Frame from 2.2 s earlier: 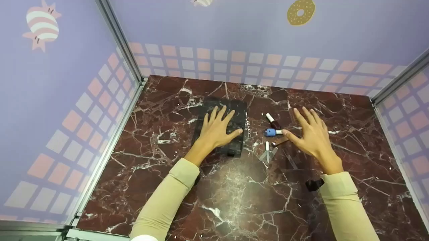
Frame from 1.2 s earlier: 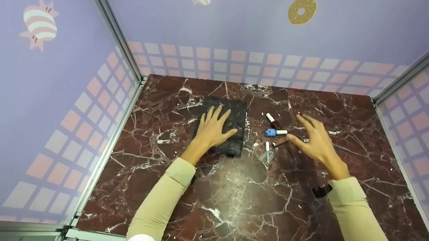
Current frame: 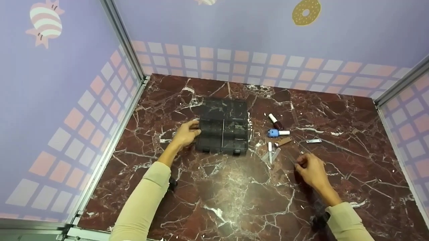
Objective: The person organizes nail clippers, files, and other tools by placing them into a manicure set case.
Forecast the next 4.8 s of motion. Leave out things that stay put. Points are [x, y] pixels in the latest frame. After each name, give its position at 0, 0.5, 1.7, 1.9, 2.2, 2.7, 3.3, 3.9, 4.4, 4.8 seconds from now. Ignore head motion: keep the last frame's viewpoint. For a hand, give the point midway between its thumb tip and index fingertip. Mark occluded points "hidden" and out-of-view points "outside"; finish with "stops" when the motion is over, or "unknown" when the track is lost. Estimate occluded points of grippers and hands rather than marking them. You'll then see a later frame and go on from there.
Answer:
thin metal nail file: [294, 163] [284, 149] [238, 144] [238, 144] [238, 144] [238, 144] [238, 144] hidden hidden hidden
flat metal nail file: [276, 155] [276, 155] hidden hidden hidden [275, 159] [268, 154] [237, 139] [238, 144] [238, 144]
right hand: [294, 160] [287, 150] [253, 136] [264, 140] [271, 149] [277, 156] [275, 154] [243, 139] [253, 139] [264, 149]

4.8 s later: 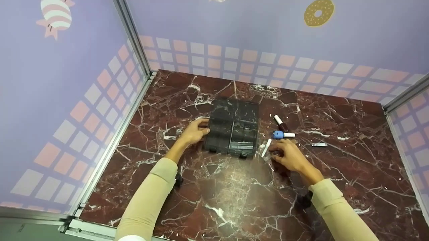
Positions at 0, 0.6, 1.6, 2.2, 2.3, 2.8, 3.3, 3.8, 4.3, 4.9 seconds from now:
flat metal nail file: [267, 157] [269, 157] [239, 143] stops
white-handled manicure tool: [266, 148] [266, 148] hidden [265, 148] [265, 149] [263, 147] [265, 131] [243, 126] [245, 134] [245, 134]
right hand: [268, 150] [270, 154] [247, 134] [264, 141] [264, 143] [267, 146] [268, 129] [249, 123] [275, 130] [289, 144]

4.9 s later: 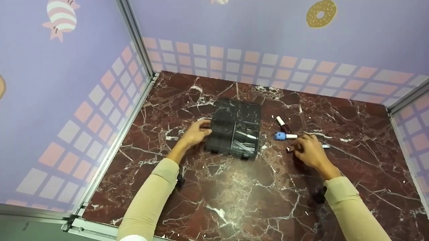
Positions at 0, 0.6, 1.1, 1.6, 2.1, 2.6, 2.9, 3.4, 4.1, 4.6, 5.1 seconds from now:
copper-colored nail clipper: [293, 148] [279, 134] [237, 129] [219, 135] [216, 140] [217, 146] stops
silver nail clipper: [324, 146] [324, 146] [324, 146] [324, 146] [324, 146] [324, 146] [324, 146] [322, 147] [318, 148] [307, 144] [281, 134]
right hand: [292, 145] [277, 134] [237, 130] [219, 135] [215, 138] [242, 131] [269, 128] [305, 136] [317, 146] [307, 142] [281, 134]

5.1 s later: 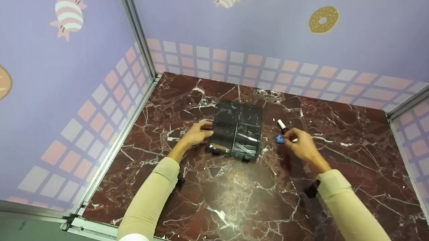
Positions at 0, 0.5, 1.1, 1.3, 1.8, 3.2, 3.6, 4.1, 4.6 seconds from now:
silver nail clipper: [282, 137] [243, 136] [222, 138] [222, 139] [227, 139] [226, 142] [226, 142] [226, 142] hidden
blue nail polish bottle: [282, 139] [282, 139] [282, 139] [282, 139] [282, 139] [282, 140] [278, 139] [257, 130] [231, 129]
right hand: [282, 137] [244, 135] [221, 136] [219, 137] [225, 134] [278, 136] [275, 136] [254, 127] [228, 127]

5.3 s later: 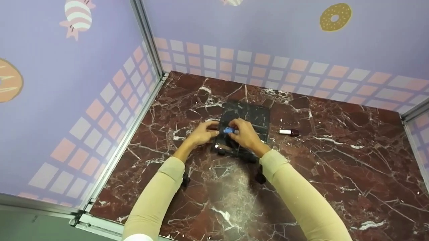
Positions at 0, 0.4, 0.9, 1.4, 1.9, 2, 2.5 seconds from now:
dark red nail polish bottle: [290, 133] [290, 133] [290, 133] [290, 133] [290, 134] [287, 133] [257, 129]
right hand: [227, 127] [234, 126] [272, 124] [288, 131] [288, 132] [284, 130] [256, 127]

